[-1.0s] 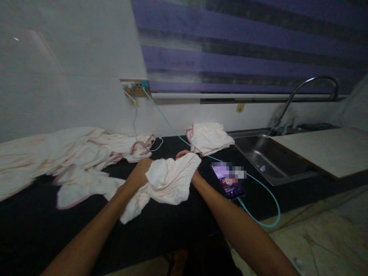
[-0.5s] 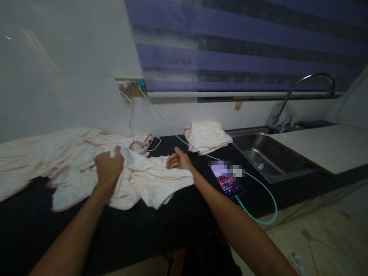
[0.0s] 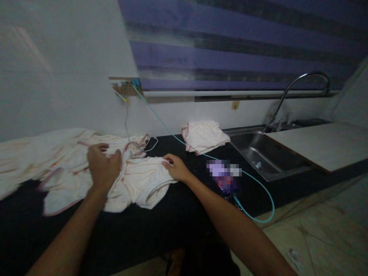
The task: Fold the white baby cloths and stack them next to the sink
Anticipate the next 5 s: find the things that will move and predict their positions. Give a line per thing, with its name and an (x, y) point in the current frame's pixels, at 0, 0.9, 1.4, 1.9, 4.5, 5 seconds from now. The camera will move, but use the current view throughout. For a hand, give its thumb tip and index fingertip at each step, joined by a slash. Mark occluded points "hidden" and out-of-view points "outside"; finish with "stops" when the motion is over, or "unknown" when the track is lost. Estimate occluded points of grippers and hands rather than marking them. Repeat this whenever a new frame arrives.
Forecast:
white baby garment: (141, 181) (145, 170) (146, 169) (155, 173) (165, 185) (151, 202)
left hand: (120, 150)/(114, 149) (166, 168)/(168, 163) (175, 170)/(169, 158) (163, 160)/(160, 157) (157, 160)/(159, 154) (138, 193)/(152, 183)
right hand: (162, 163)/(162, 163) (188, 146)/(192, 146) (180, 149)/(186, 147) (166, 153)/(171, 147) (169, 153)/(170, 150) (180, 150)/(181, 146)

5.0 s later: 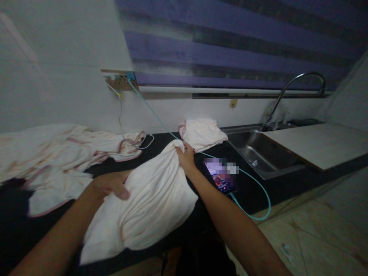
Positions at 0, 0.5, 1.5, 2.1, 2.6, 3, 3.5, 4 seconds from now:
white baby garment: (147, 201) (139, 181) (133, 183) (133, 183) (132, 184) (132, 184) (132, 179) (126, 179)
left hand: (132, 192)/(147, 181) (129, 155)/(120, 142) unknown
right hand: (177, 147)/(178, 144) (173, 154)/(177, 147) (184, 156)/(184, 147) (182, 148)/(183, 146) (183, 148)/(182, 150) (187, 155)/(186, 149) (181, 154)/(179, 145) (157, 167)/(164, 158)

